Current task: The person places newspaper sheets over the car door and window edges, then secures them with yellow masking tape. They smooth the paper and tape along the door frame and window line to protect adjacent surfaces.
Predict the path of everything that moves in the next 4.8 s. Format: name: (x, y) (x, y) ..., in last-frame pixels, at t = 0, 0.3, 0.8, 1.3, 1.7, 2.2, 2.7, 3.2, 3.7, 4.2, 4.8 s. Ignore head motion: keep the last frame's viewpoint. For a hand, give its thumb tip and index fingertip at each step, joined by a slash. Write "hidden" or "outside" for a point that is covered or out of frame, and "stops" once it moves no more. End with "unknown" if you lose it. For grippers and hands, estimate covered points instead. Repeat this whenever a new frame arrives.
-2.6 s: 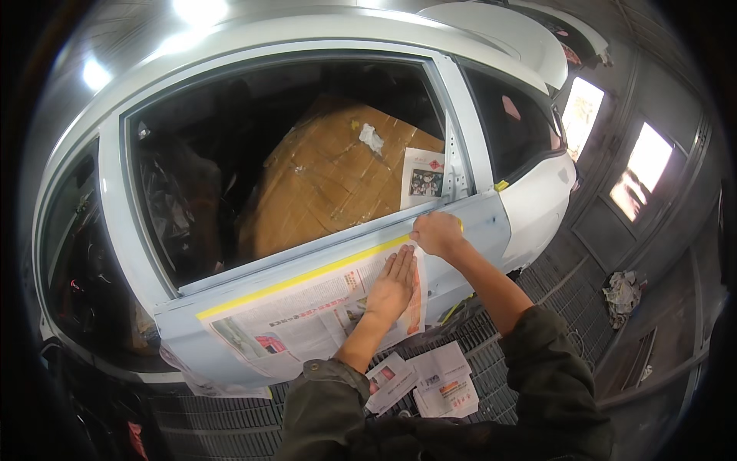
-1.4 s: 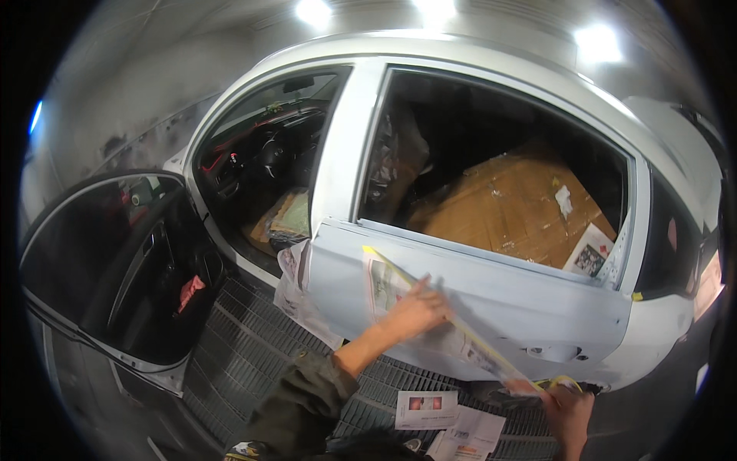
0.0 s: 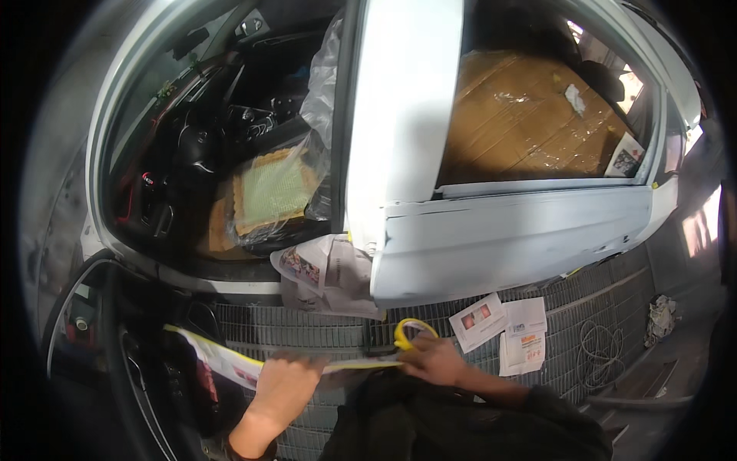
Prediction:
newspaper sheet with yellow taped edge: (311, 369) (287, 333) (279, 283) (276, 260) (291, 214) (309, 211) (316, 211) (311, 216) (312, 218) (311, 210) (309, 206)
yellow masking tape roll: (415, 335) (433, 320) (384, 326) (383, 332) (383, 318) (373, 308) (373, 318) stops
left hand: (312, 377)/(324, 360) (279, 316)/(281, 306) (257, 266)/(259, 261) (251, 238)/(245, 234) (320, 197)/(327, 208) (358, 188)/(368, 208) (364, 183)/(373, 202) (368, 187)/(380, 203) (372, 188)/(381, 199) (357, 184)/(372, 197) (354, 174)/(372, 186)
right hand: (402, 369)/(403, 358) (410, 349)/(414, 342) (347, 343)/(352, 334) (353, 338)/(359, 332) (369, 315)/(372, 315) (361, 301)/(363, 300) (371, 285)/(370, 283) (369, 284)/(366, 282) (367, 289)/(366, 287) (367, 287)/(367, 285) (373, 283)/(370, 280)

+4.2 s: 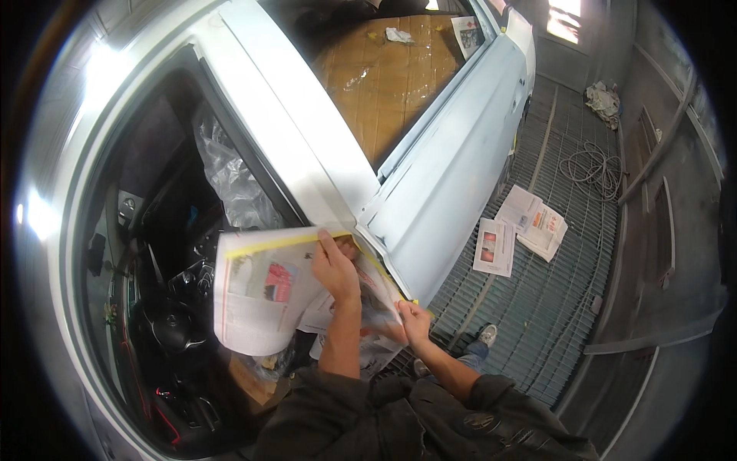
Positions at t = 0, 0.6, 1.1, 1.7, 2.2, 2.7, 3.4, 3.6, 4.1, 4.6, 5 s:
yellow masking tape roll: (428, 315) (426, 313) (426, 313) (427, 312) (427, 314) (426, 315) (424, 313) (423, 313) (424, 313) (422, 313) (442, 324)
left hand: (320, 233)/(338, 233) (312, 226)/(331, 224) (318, 223)/(337, 222) (346, 222)/(341, 219) (345, 219)/(344, 222) (349, 233)/(343, 221) (384, 268)/(372, 256) (381, 271)/(371, 259) (377, 255)/(380, 251) (385, 265)/(389, 258) (394, 278)/(398, 269)
right hand: (399, 303)/(397, 302) (400, 295)/(395, 297) (401, 293)/(394, 300) (400, 292)/(393, 305) (398, 292)/(391, 307) (398, 293)/(392, 304) (399, 294)/(393, 297) (400, 293)/(393, 296) (398, 293)/(393, 296) (403, 288)/(394, 293) (407, 292)/(399, 297)

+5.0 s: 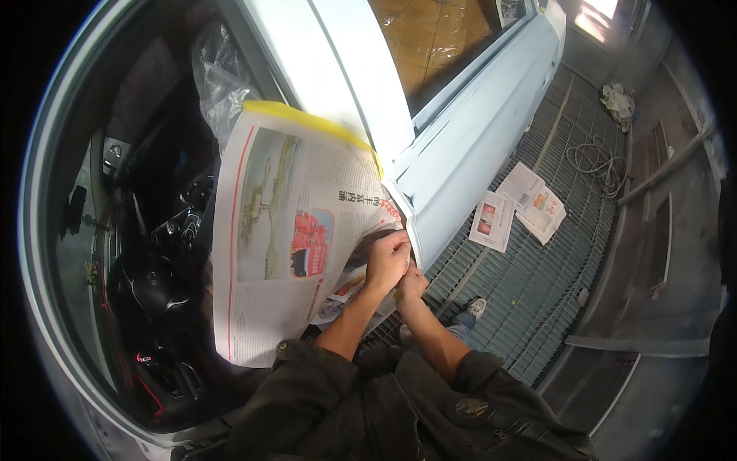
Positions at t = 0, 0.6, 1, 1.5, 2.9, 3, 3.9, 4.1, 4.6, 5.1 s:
newspaper sheet with yellow taped edge: (311, 240) (321, 247) (317, 248) (315, 229) (331, 230) (326, 235) (308, 244) (305, 246) (289, 240) (296, 243)
yellow masking tape roll: (444, 296) (469, 314) (499, 292) (500, 266) (493, 273) (488, 276) (468, 281) stops
left hand: (405, 244)/(409, 234) (412, 273)/(415, 273) (411, 268)/(416, 273) (408, 269)/(410, 267) (416, 257)/(416, 256) (417, 254)/(415, 250) (407, 216)/(406, 219) (404, 217)/(404, 217) (378, 202)/(367, 198) (356, 173)/(348, 173)
right hand: (409, 259)/(400, 263) (464, 287)/(460, 289) (486, 271)/(482, 275) (481, 253)/(479, 257) (473, 265)/(471, 268) (469, 268)/(467, 271) (451, 265)/(448, 267) stops

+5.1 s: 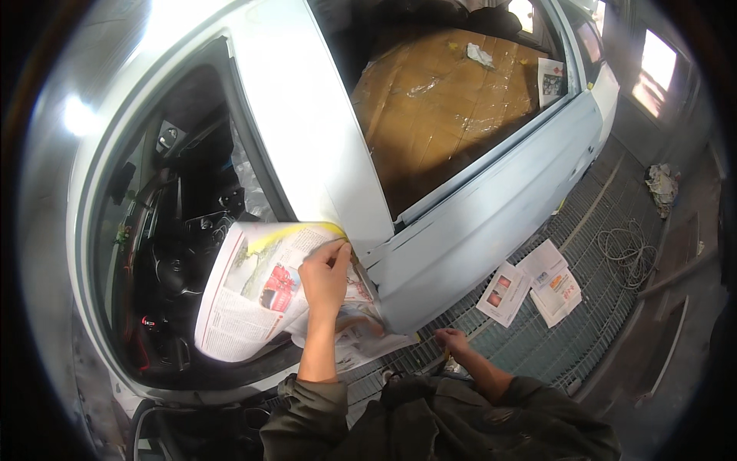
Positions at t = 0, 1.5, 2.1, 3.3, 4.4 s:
newspaper sheet with yellow taped edge: (284, 290) (286, 290) (284, 280) (304, 262) (289, 260)
yellow masking tape roll: (447, 353) (447, 341) (450, 342) (456, 339) (463, 347)
left hand: (346, 248)/(342, 245) (347, 251)/(350, 247) (320, 211)/(314, 216) (310, 177)/(313, 174) (343, 202)/(340, 200)
right hand: (436, 331)/(433, 333) (435, 323)/(432, 326) (440, 324)/(437, 326) (445, 322)/(443, 325) (455, 328)/(452, 330)

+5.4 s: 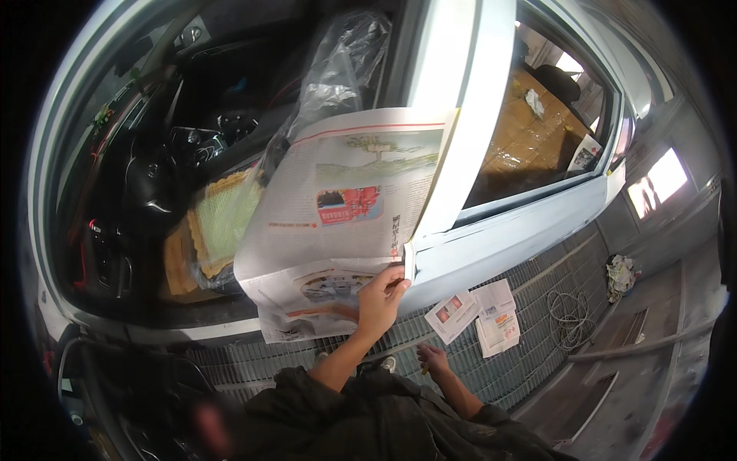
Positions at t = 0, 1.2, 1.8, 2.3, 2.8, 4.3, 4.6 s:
newspaper sheet with yellow taped edge: (340, 221) (354, 223) (355, 217) stops
yellow masking tape roll: (425, 365) (429, 363) (410, 365) (395, 366) (398, 365) (459, 369) (455, 369)
left hand: (408, 283)/(405, 270) (310, 293)/(285, 285) (278, 235)/(271, 228) (392, 358)/(392, 352) (391, 351)/(389, 349) (392, 301)/(387, 299) (387, 303)/(384, 303)
right hand: (422, 347)/(416, 347) (420, 360)/(418, 360) (398, 359)/(396, 360) (394, 365)/(403, 342) (394, 365)/(397, 342) (457, 354)/(453, 355) (454, 356)/(449, 357)

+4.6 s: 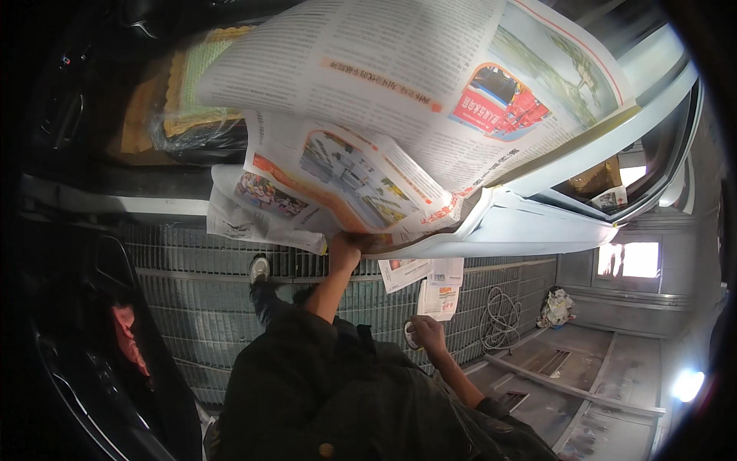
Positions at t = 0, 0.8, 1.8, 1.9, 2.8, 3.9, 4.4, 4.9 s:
newspaper sheet with yellow taped edge: (409, 118) (421, 108) (421, 108) (421, 108) (459, 141) (428, 121) (494, 138) (446, 125)
yellow masking tape roll: (413, 334) (363, 296) (371, 307) (371, 313) (369, 350) (368, 335) (371, 303) (377, 312)
short piece of yellow tape: hidden hidden (298, 223) (224, 150) hidden hidden hidden hidden
left hand: (374, 236)/(368, 234) (370, 289)/(359, 283) (281, 219)/(277, 212) (226, 153)/(215, 144) (450, 109)/(456, 100) (451, 73)/(456, 81) (496, 107)/(486, 36) (396, 67)/(389, 63)
right hand: (417, 320)/(410, 319) (373, 300)/(375, 273) (378, 291)/(366, 288) (386, 295)/(374, 289) (381, 338)/(374, 330) (376, 330)/(371, 321) (373, 296)/(366, 291) (382, 295)/(375, 290)

